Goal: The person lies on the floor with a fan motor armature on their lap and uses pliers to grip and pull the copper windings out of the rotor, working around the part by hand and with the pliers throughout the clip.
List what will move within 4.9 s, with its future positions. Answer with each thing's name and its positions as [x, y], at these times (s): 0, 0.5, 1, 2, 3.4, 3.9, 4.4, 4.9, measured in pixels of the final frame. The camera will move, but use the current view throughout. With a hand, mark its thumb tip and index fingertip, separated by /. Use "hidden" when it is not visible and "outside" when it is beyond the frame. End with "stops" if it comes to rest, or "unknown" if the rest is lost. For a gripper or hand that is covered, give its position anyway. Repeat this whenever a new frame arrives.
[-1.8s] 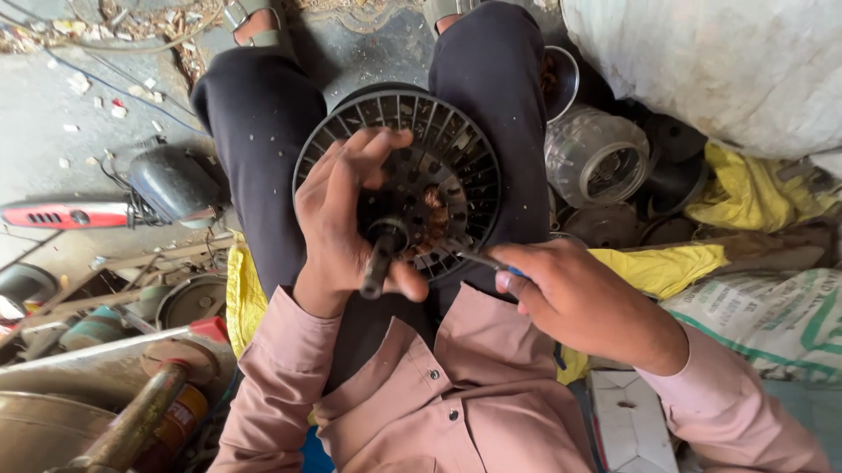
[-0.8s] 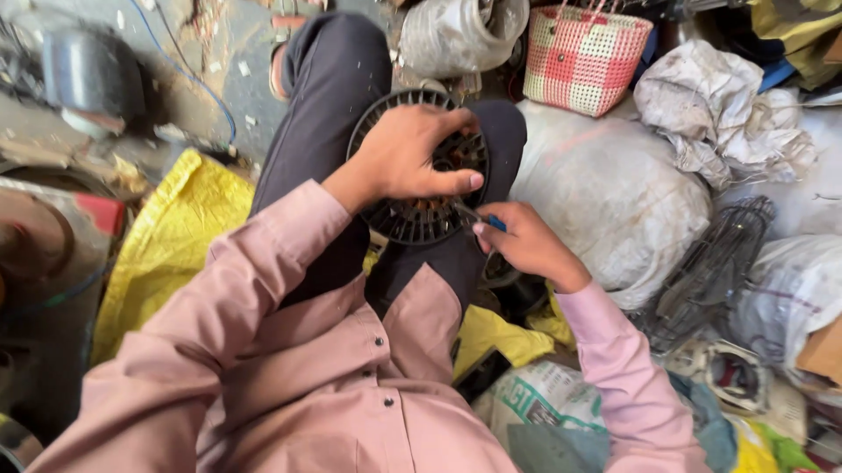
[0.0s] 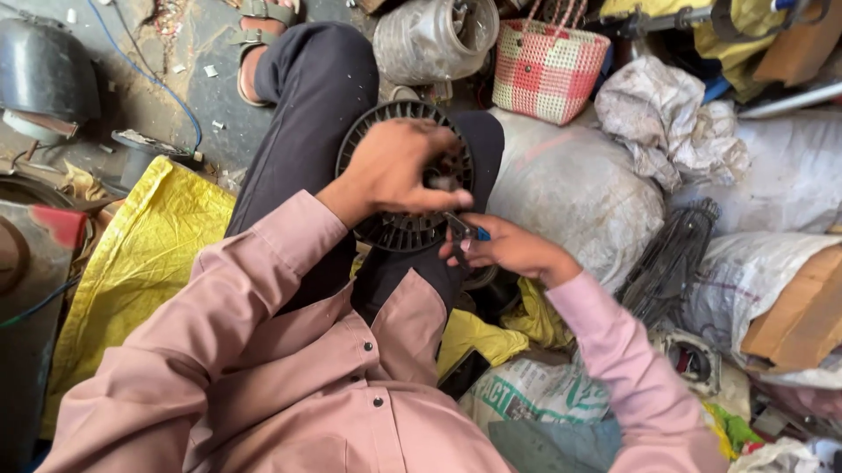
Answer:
round black fan motor armature with copper windings: [408, 177] [405, 174] [414, 173] [418, 174] [427, 171] [438, 161] [450, 161] [446, 168]
blue-handled pliers: [466, 227] [460, 224] [449, 235] [454, 234] [444, 227] [433, 232] [418, 248] [425, 233]
left hand: [465, 209]/[450, 148] [465, 207]/[446, 141] [457, 215]/[444, 153] [447, 218]/[453, 147] [456, 200]/[448, 140] stops
right hand: [460, 249]/[447, 239] [453, 238]/[445, 240] [419, 237]/[449, 250] [443, 239]/[445, 240] [451, 240]/[451, 226] [428, 241]/[424, 253] [414, 246]/[410, 276] [437, 250]/[439, 230]

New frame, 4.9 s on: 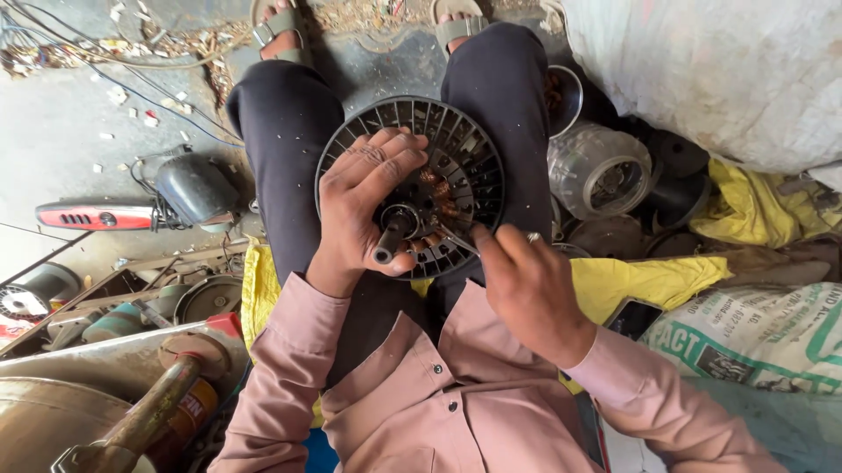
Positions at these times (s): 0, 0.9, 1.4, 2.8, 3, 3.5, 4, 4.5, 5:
round black fan motor armature with copper windings: [409, 197] [400, 203] [373, 235] [382, 217] [378, 215] [380, 204] [388, 211] [383, 201] [376, 192]
blue-handled pliers: [463, 242] [530, 246] [494, 224] [511, 214] [504, 218] [488, 219] [479, 219] [495, 201] [491, 219]
left hand: [417, 260]/[414, 156] [452, 240]/[407, 141] [444, 247]/[373, 116] [411, 241]/[409, 150] [408, 243]/[407, 156] [429, 250]/[418, 157] [411, 250]/[417, 144] [395, 256]/[411, 155] [396, 246]/[414, 135]
right hand: [488, 255]/[480, 231] [516, 265]/[507, 252] [497, 239]/[504, 228] [509, 246]/[505, 237] [509, 259]/[500, 250] [463, 252]/[511, 246] [476, 229]/[498, 231] [497, 225]/[500, 223] [482, 258]/[490, 251]

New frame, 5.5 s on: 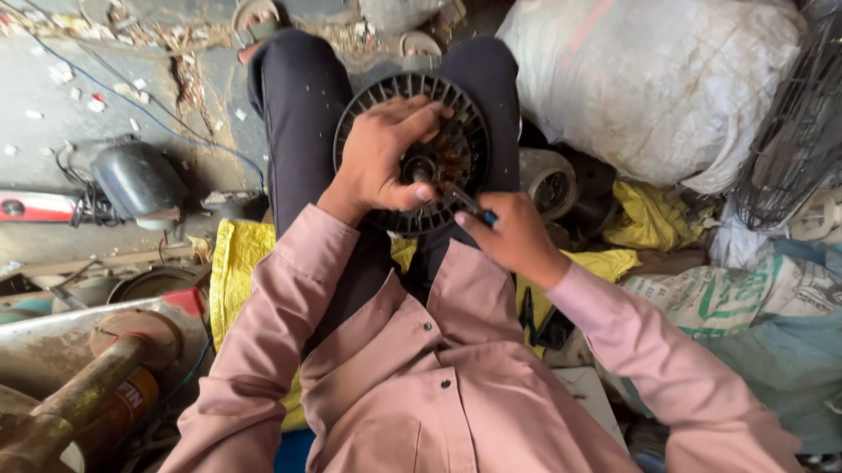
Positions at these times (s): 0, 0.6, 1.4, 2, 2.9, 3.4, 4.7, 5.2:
round black fan motor armature with copper windings: [413, 156] [394, 155] [410, 160] [412, 175] [413, 172] [408, 183] [412, 167] [422, 172]
blue-handled pliers: [471, 206] [473, 186] [471, 216] [475, 203] [479, 201] [461, 214] [477, 205] [477, 204]
left hand: [433, 189]/[440, 110] [434, 190]/[427, 122] [423, 188]/[431, 124] [447, 188]/[425, 137] [456, 180]/[435, 109] [457, 186]/[438, 121] [468, 187]/[432, 118] [476, 182]/[430, 116]
right hand: [457, 215]/[478, 225] [470, 200]/[483, 213] [450, 227]/[474, 240] [470, 214]/[473, 210] [474, 208]/[483, 215] [461, 207]/[472, 204] [456, 231]/[482, 226] [473, 216]/[488, 217]

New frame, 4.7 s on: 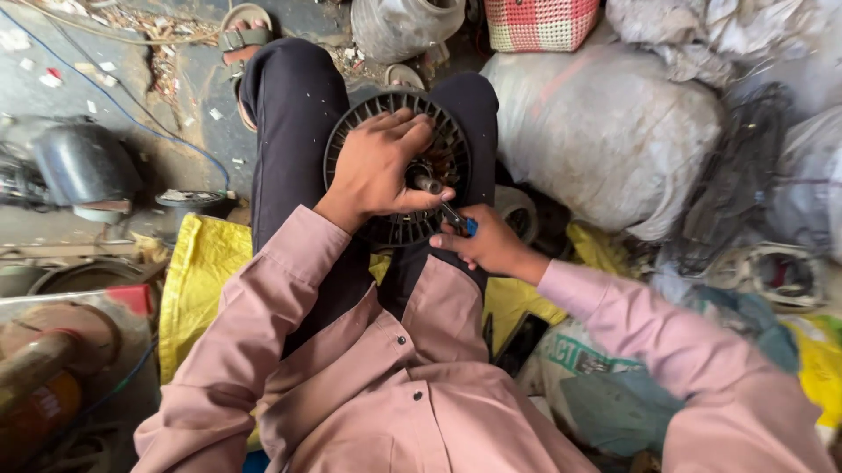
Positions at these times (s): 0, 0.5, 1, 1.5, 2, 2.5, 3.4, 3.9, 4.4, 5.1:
blue-handled pliers: [455, 219] [455, 218] [467, 203] [460, 231] [460, 231] [460, 228] [456, 227] [463, 220] [460, 220] [455, 227]
left hand: [453, 195]/[425, 128] [462, 190]/[424, 125] [442, 180]/[420, 138] [439, 189]/[424, 152] [441, 180]/[419, 148] [443, 186]/[424, 149] [449, 193]/[427, 139] [443, 191]/[430, 139] [441, 189]/[431, 130] [433, 191]/[423, 128]
right hand: [433, 241]/[457, 240] [451, 229]/[464, 232] [497, 221]/[474, 220] [489, 264]/[436, 241] [473, 265]/[436, 248] [480, 263]/[443, 246] [438, 237]/[461, 242] [462, 233]/[468, 246] [455, 237]/[447, 240] [442, 234]/[457, 232]

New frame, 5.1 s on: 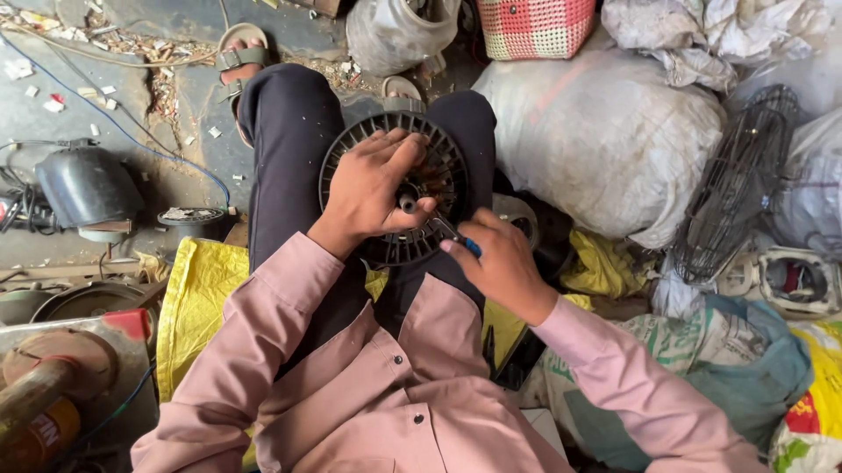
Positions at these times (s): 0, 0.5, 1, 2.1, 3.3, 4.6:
round black fan motor armature with copper windings: [396, 189] [391, 183] [396, 189] [414, 218] [398, 207] [396, 190]
blue-handled pliers: [455, 236] [455, 216] [449, 223] [534, 256] [467, 224] [457, 234]
left hand: [431, 203]/[420, 138] [439, 205]/[418, 145] [430, 201]/[420, 138] [457, 229]/[414, 132] [450, 211]/[430, 159] [438, 217]/[421, 158]
right hand: [442, 244]/[458, 241] [450, 228]/[468, 234] [434, 231]/[445, 254] [565, 270]/[565, 267] [463, 231]/[472, 231] [432, 245]/[470, 255]

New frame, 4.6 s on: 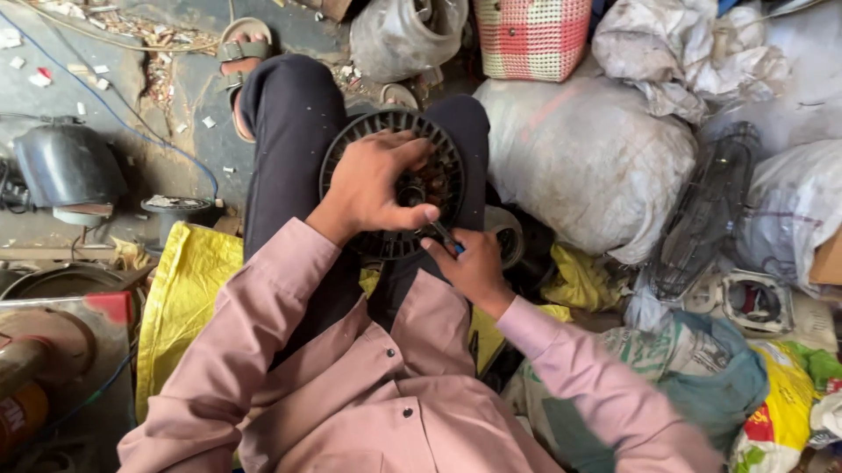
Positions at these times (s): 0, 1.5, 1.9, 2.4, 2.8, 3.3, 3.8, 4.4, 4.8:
round black fan motor armature with copper windings: [395, 185] [393, 184] [390, 183] [387, 189] [381, 175] [389, 178] [389, 183] [407, 182] [421, 179]
blue-handled pliers: [446, 238] [459, 229] [451, 239] [455, 236] [465, 219] [455, 229] [449, 242] [446, 225] [444, 229]
left hand: [436, 213]/[420, 158] [426, 200]/[424, 152] [429, 203]/[416, 149] [427, 202]/[412, 160] [439, 199]/[408, 160] [439, 197]/[408, 161] [434, 198]/[414, 159] [428, 191]/[422, 144] [442, 184]/[412, 154]
right hand: [421, 247]/[457, 260] [449, 261]/[446, 252] [423, 250]/[462, 253] [453, 238]/[459, 239] [455, 234]/[483, 245] [445, 240]/[443, 247] [435, 256]/[427, 261] [438, 234]/[460, 240] [456, 239]/[457, 219]

